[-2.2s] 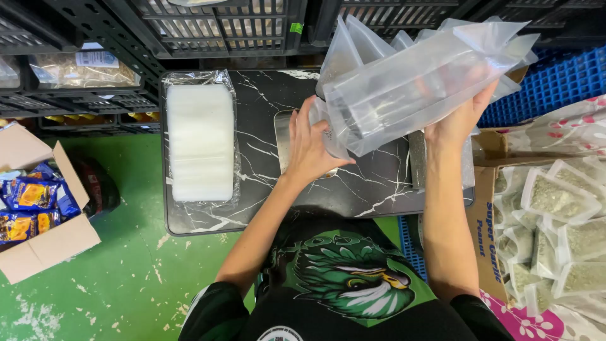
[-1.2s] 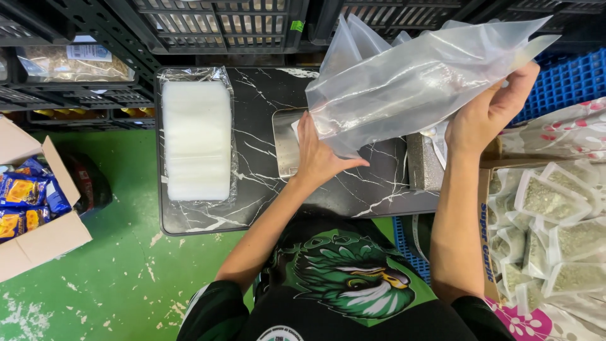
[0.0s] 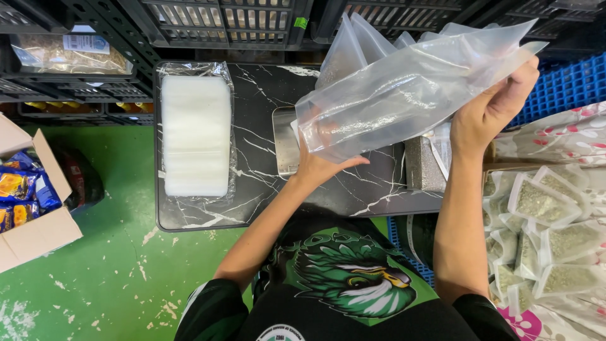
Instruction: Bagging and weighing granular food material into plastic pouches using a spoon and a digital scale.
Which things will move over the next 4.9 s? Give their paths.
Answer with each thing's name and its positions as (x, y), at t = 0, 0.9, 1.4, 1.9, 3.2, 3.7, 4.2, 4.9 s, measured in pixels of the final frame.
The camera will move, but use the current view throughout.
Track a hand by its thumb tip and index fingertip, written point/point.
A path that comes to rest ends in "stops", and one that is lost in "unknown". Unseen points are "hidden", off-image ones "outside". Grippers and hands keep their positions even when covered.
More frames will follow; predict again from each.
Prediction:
large clear plastic bag with logo: (412, 90) (452, 49) (437, 53) (416, 57) (407, 83) (418, 83) (365, 58) (401, 68)
small clear stand-up pouch: (331, 137) (320, 135) (338, 153) (338, 153) (338, 153) (338, 153) (338, 153) hidden
left hand: (367, 164)/(322, 110) (344, 189)/(319, 128) (425, 69)/(417, 65) (449, 39)/(448, 49) (392, 78)/(422, 79) (409, 83)/(447, 74) (363, 103)/(440, 109) (400, 142)/(430, 149)
right hand: (507, 73)/(497, 70) (458, 82)/(470, 69) (420, 101)/(432, 101) (420, 114)/(438, 92) (400, 140)/(434, 112) (404, 148)/(455, 106) (430, 99)/(407, 96) (445, 110)/(416, 87)

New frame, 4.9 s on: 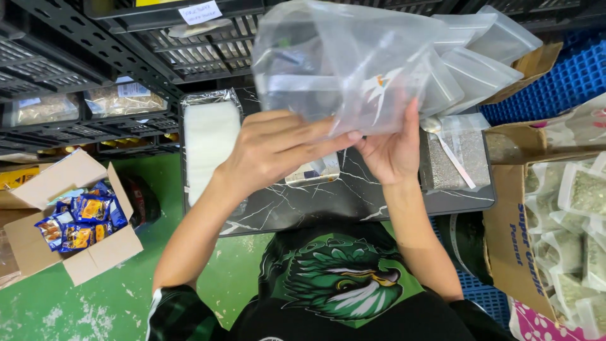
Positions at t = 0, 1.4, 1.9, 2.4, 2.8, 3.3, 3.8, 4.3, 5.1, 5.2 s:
large clear plastic bag with logo: (341, 68) (373, 89) (403, 91) (390, 87) (375, 81) (370, 78) (381, 74) (387, 79) (389, 170) (398, 175)
small clear stand-up pouch: hidden hidden (313, 137) (321, 139) (325, 140) (325, 141) (326, 141) (305, 139) (299, 135) (299, 135)
left hand: (331, 135)/(350, 138) (337, 167)/(348, 166) (337, 162)/(296, 111) (346, 167)/(320, 121) (351, 168)/(319, 110) (350, 168)/(332, 124) (348, 168)/(317, 127) (326, 188)/(295, 121) (379, 135)/(388, 135) (387, 139)/(393, 141)
right hand: (412, 101)/(382, 84) (446, 108)/(417, 89) (483, 105)/(474, 78) (471, 92)/(465, 66) (468, 70)/(453, 44) (463, 56)/(447, 38) (468, 54)/(451, 43) (424, 91)/(415, 85) (440, 168)/(449, 148) (402, 168)/(415, 156)

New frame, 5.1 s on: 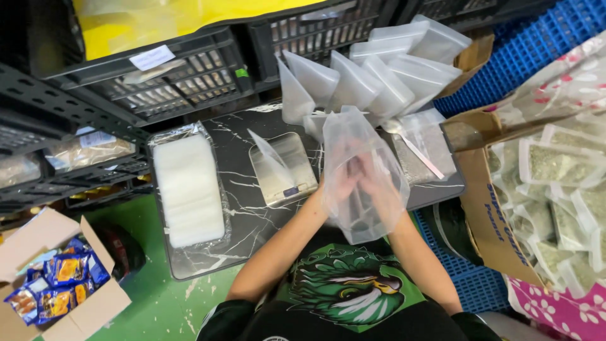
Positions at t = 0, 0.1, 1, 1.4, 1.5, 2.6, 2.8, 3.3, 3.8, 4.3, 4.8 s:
large clear plastic bag with logo: (362, 175) (372, 178) (369, 167) (388, 154) (394, 153) (416, 153) (410, 154) (424, 147) (434, 152) (433, 146) (407, 148)
metal spoon: (415, 151) (415, 151) (425, 160) (451, 178) (448, 172) (414, 149) (415, 149) (415, 150) (428, 156) (428, 150) (416, 166)
left hand: (346, 144)/(354, 142) (355, 146)/(361, 147) (344, 142)/(344, 141) (328, 138)/(332, 137) (329, 138)/(335, 140) (339, 131)/(343, 135) (338, 130)/(343, 133) (340, 119)/(346, 124) (352, 117)/(353, 118) (349, 106)/(355, 108) (353, 111)/(366, 108)
right hand: (407, 165)/(412, 145) (374, 170)/(384, 158) (433, 180)/(425, 163) (487, 218)/(478, 207) (477, 207)/(468, 199) (439, 171)/(438, 163) (448, 175)/(444, 166) (444, 188)/(428, 178) (460, 186)/(451, 175) (453, 191)/(458, 207) (450, 209)/(446, 218)

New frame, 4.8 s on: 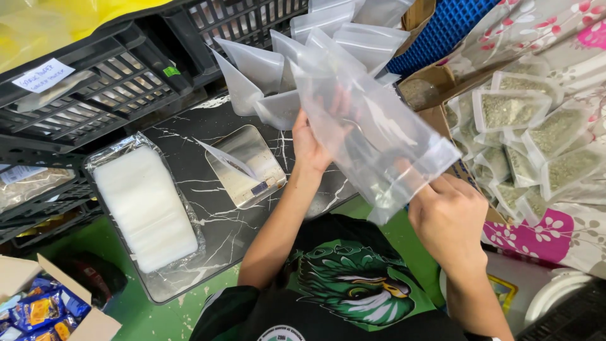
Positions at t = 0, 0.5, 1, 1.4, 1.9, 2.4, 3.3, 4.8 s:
large clear plastic bag with logo: (371, 128) (387, 137) (354, 158) (347, 150) (325, 160) (316, 140) (311, 134) (300, 124)
metal spoon: (383, 154) (384, 162) (379, 165) (384, 159) (374, 156) (361, 141) (355, 142) (337, 131)
left hand: (309, 97)/(322, 92) (317, 112)/(337, 111) (322, 122)/(330, 120) (316, 127)/(329, 121) (316, 123)/(326, 105) (328, 101)/(320, 86) (275, 86)/(289, 68) (287, 84)/(291, 95)
right hand: (423, 192)/(421, 201) (417, 199)/(416, 207) (413, 196)/(404, 197) (426, 187)/(412, 176) (413, 186)/(402, 177) (386, 161)/(379, 161) (379, 161)/(364, 158) (366, 166)/(357, 156)

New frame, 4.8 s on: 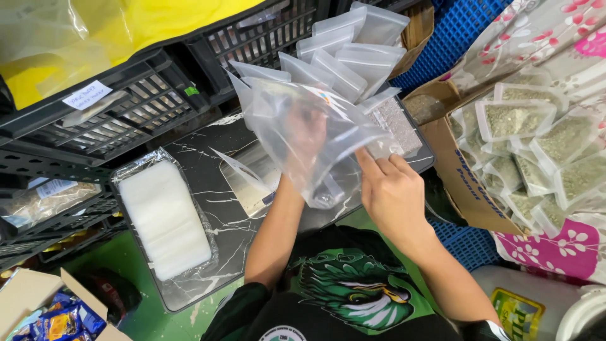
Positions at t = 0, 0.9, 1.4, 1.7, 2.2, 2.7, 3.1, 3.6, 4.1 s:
large clear plastic bag with logo: (308, 134) (294, 122) (298, 122) (283, 129) (228, 133) (211, 139) (224, 127) (240, 125) (222, 131)
metal spoon: (341, 135) (332, 112) (334, 129) (329, 132) (270, 155) (239, 169) (252, 160) (273, 142) (384, 150)
left hand: (295, 99)/(299, 108) (301, 98)/(302, 104) (281, 89)/(289, 99) (275, 88)/(280, 89) (210, 95)/(220, 81) (178, 90)/(195, 99) (197, 99)/(208, 119) (202, 93)/(213, 105) (191, 102)/(200, 99)
right hand: (369, 167)/(361, 158) (370, 142)/(352, 132) (369, 157)/(352, 149) (365, 159)/(349, 149) (335, 162)/(303, 154) (309, 172)/(275, 166) (307, 164)/(277, 158) (312, 151)/(286, 140) (421, 153)/(410, 147)

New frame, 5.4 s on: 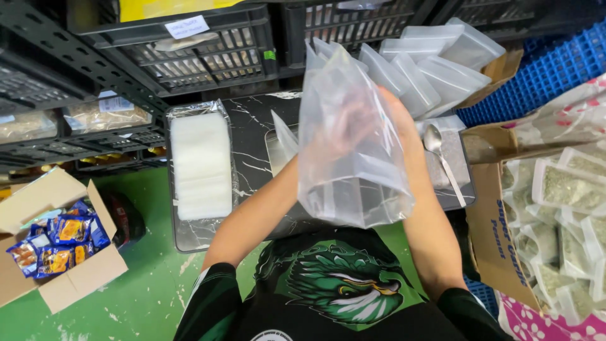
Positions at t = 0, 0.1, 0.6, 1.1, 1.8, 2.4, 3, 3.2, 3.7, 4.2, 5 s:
large clear plastic bag with logo: (350, 142) (345, 139) (389, 107) (348, 92) (333, 79) (319, 85) (322, 84) (335, 77) (253, 121) (229, 133) (224, 158)
small clear stand-up pouch: (286, 137) (286, 137) (291, 149) (300, 148) (304, 152) (299, 152) (298, 151) (294, 152) (288, 169) stops
left hand: (363, 129)/(366, 105) (355, 126)/(357, 105) (318, 164)/(288, 120) (323, 167)/(282, 121) (333, 169)/(300, 142) (332, 169)/(305, 136) (332, 170)/(297, 135) (327, 178)/(292, 140) (158, 181)/(137, 145) (148, 183)/(141, 178) (176, 178)/(170, 179)
right hand: (398, 82)/(373, 81) (394, 81)/(370, 82) (424, 86)/(409, 87) (391, 65)/(397, 57) (400, 35)/(400, 47) (394, 33)/(393, 46) (396, 30)/(396, 43) (391, 49)/(395, 58) (298, 72)/(296, 73) (308, 81)/(304, 86) (278, 83)/(276, 98)

